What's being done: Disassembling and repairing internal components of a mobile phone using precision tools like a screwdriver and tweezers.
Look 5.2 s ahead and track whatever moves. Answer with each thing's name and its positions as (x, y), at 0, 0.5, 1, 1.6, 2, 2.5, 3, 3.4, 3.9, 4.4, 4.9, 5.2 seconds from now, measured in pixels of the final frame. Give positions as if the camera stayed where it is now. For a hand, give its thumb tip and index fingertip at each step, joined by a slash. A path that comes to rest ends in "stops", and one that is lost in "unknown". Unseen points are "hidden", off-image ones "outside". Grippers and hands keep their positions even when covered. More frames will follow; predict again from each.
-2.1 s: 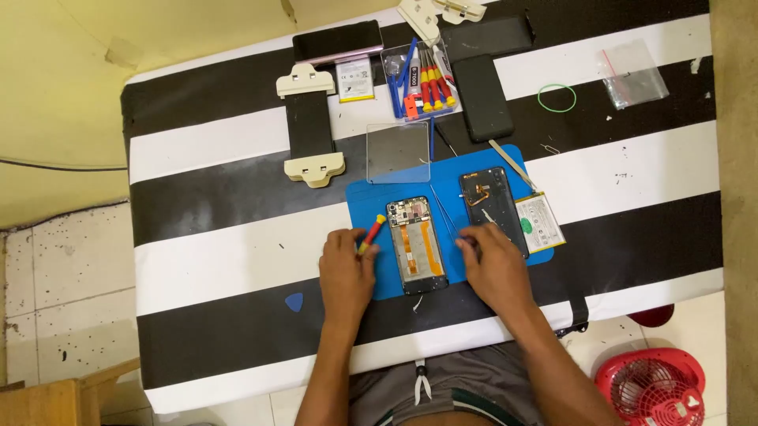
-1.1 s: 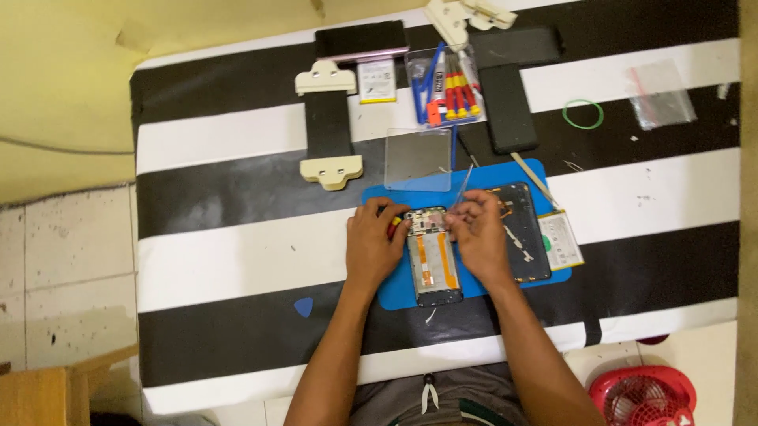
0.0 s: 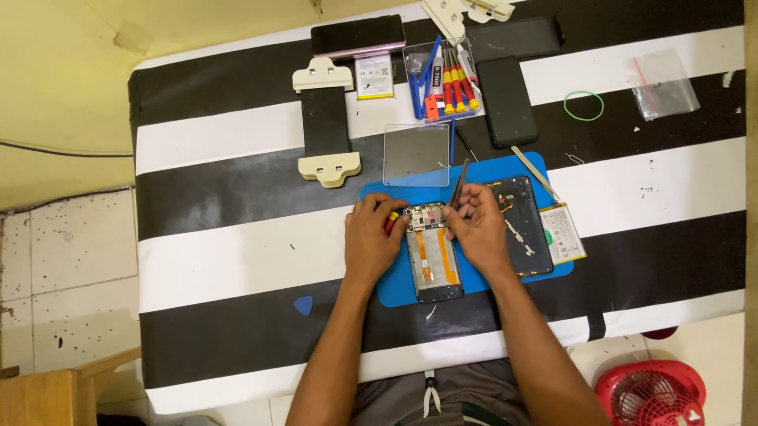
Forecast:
pointed metal tweezers: (458, 188) (461, 184) (465, 188) (461, 187) (457, 185) (454, 183) (457, 187) (455, 187) (459, 188) (466, 190) (462, 202) (442, 199)
left hand: (406, 216)/(404, 207) (416, 224)/(407, 206) (414, 222)/(406, 205) (415, 222)/(405, 205) (416, 222)/(418, 199) (424, 221)/(416, 205) (425, 221)/(416, 207) (424, 220)/(415, 206) (424, 219)/(415, 206) (424, 220)/(415, 206) (408, 215)/(409, 209) (411, 217)/(409, 209)
right hand: (447, 210)/(459, 191) (449, 207)/(459, 190) (451, 201)/(459, 200) (447, 202)/(457, 201) (442, 202)/(455, 201) (441, 201)/(453, 199) (443, 205)/(455, 203) (438, 204)/(449, 203) (443, 201)/(452, 204) (450, 204)/(456, 209) (442, 209)/(448, 207) (432, 212)/(441, 214)

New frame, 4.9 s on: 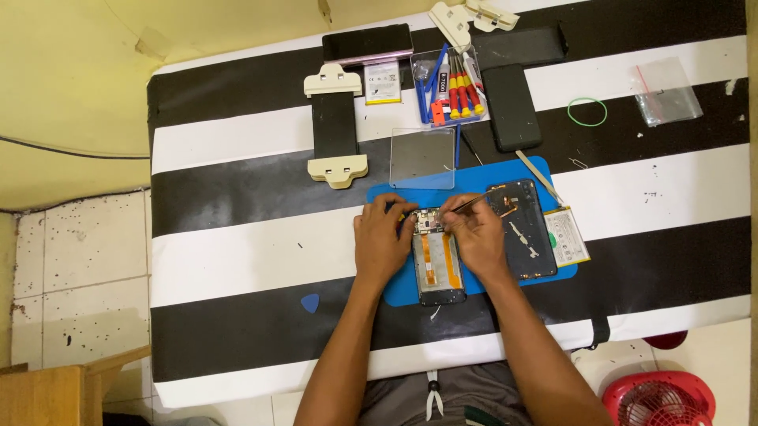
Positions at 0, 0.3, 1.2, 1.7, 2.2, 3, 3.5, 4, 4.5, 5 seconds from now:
red and yellow precision screwdriver: (402, 219) (401, 220) hidden hidden hidden (399, 220) (389, 222) (388, 242) stops
pointed metal tweezers: (467, 204) (447, 201) (432, 213) (437, 202) (460, 195) (486, 260) (493, 254) (484, 246) stops
left hand: (413, 216)/(414, 210) (416, 218)/(414, 210) (418, 222)/(414, 210) (419, 221)/(413, 210) (420, 221)/(414, 210) (407, 220)/(412, 207) (388, 223)/(389, 206) (383, 259)/(379, 246) (391, 260)/(387, 243) (419, 269)/(419, 252)
right hand: (446, 210)/(453, 208) (437, 214)/(446, 216) (421, 220)/(431, 222) (425, 210)/(438, 217) (442, 207)/(450, 213) (475, 264)/(482, 267) (476, 262)/(487, 249) (471, 265)/(484, 243) (475, 265)/(485, 245) (475, 265)/(483, 251)

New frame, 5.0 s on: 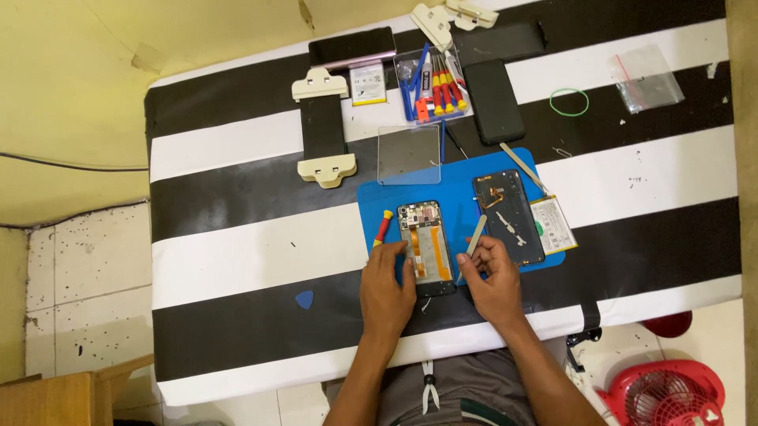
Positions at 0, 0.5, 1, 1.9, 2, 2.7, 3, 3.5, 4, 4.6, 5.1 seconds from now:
pointed metal tweezers: (474, 241) (468, 239) (473, 239) (467, 241) (466, 240) (466, 240) (462, 241) (457, 244) stops
left hand: (407, 261)/(406, 244) (411, 262)/(417, 249) (402, 263)/(412, 252) (333, 267)/(342, 257) (347, 265)/(349, 256) (365, 259)/(367, 260) (389, 246)/(389, 253) (508, 223)/(510, 220) (354, 275)/(350, 251) (368, 296)/(371, 274) (382, 258)/(372, 254)

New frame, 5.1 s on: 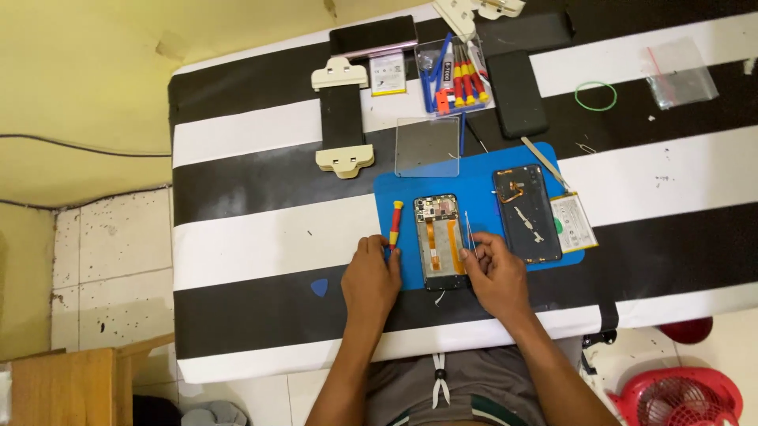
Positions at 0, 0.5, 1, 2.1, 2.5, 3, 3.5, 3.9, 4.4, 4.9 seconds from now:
red and yellow precision screwdriver: (394, 230) (400, 220) (417, 227) (483, 191) (480, 195) (475, 196) (475, 198) (471, 202) (479, 195) (477, 195)
pointed metal tweezers: (469, 235) (481, 234) (480, 213) hidden hidden hidden hidden hidden hidden hidden
left hand: (396, 250)/(385, 245) (402, 245)/(398, 239) (420, 247)/(415, 243) (442, 221)/(446, 216) (441, 222)/(446, 220) (437, 222)/(445, 224) (426, 210)/(434, 200) (419, 204)/(427, 197) (408, 199)/(417, 192) (409, 199)/(417, 193)
right hand: (466, 253)/(473, 240) (478, 249)/(485, 242) (473, 237)/(488, 212) (473, 198)/(507, 170) (470, 199)/(503, 175) (467, 202)/(489, 178) (469, 205)/(488, 182) (467, 206)/(479, 184) (468, 203)/(493, 171) (467, 205)/(496, 176)

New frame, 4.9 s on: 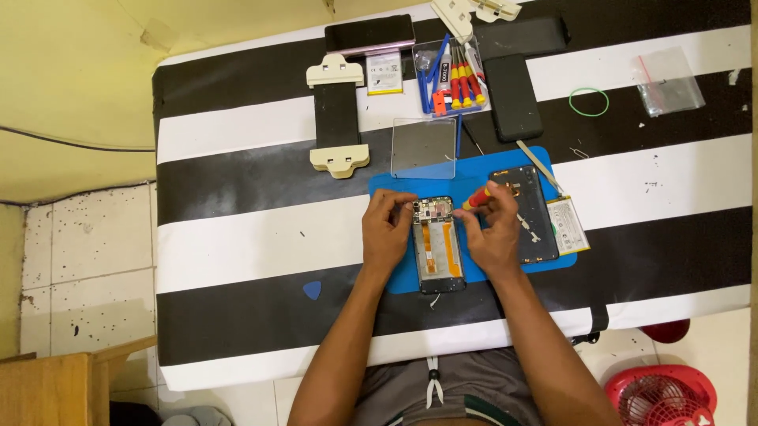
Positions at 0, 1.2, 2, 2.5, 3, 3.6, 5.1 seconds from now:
red and yellow precision screwdriver: (475, 200) (478, 201) (475, 201) (474, 204) (476, 204) (473, 204) (398, 195)
left hand: (407, 203)/(415, 197) (433, 229)/(424, 195) (427, 228)/(422, 202) (429, 228)/(423, 203) (434, 228)/(430, 199) (434, 226)/(430, 199) (413, 208)/(416, 199)
right hand: (464, 210)/(494, 182) (468, 212)/(498, 184) (464, 213)/(491, 185) (467, 213)/(490, 183) (469, 214)/(497, 183) (471, 213)/(491, 182) (548, 166)/(553, 153)

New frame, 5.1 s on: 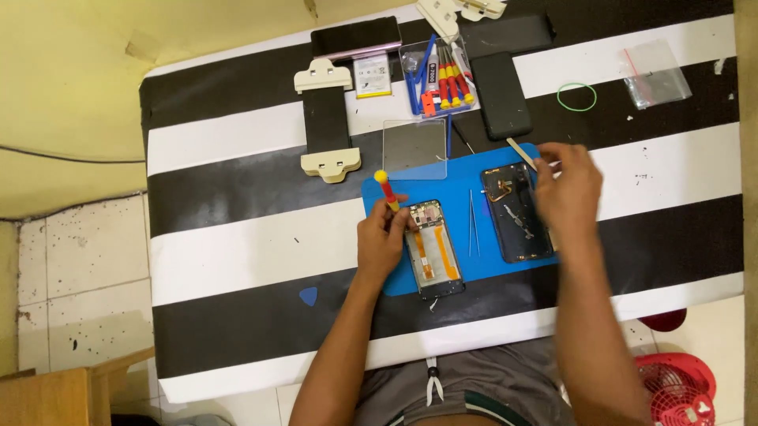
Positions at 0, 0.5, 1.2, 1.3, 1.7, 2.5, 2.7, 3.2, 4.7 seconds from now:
red and yellow precision screwdriver: (390, 196) (382, 186) (398, 189) stops
flat metal pry tool: (526, 157) (568, 141) (478, 210) (478, 206) (475, 219) (487, 223) (489, 222) (471, 223) (475, 222)
right hand: (538, 161)/(543, 148) (547, 184)/(547, 155) (453, 215)/(454, 222) (453, 213)/(456, 222) (453, 215)/(451, 216) (465, 214)/(464, 217) (462, 216)/(464, 219) (453, 218)/(454, 220) (456, 218)/(454, 221)

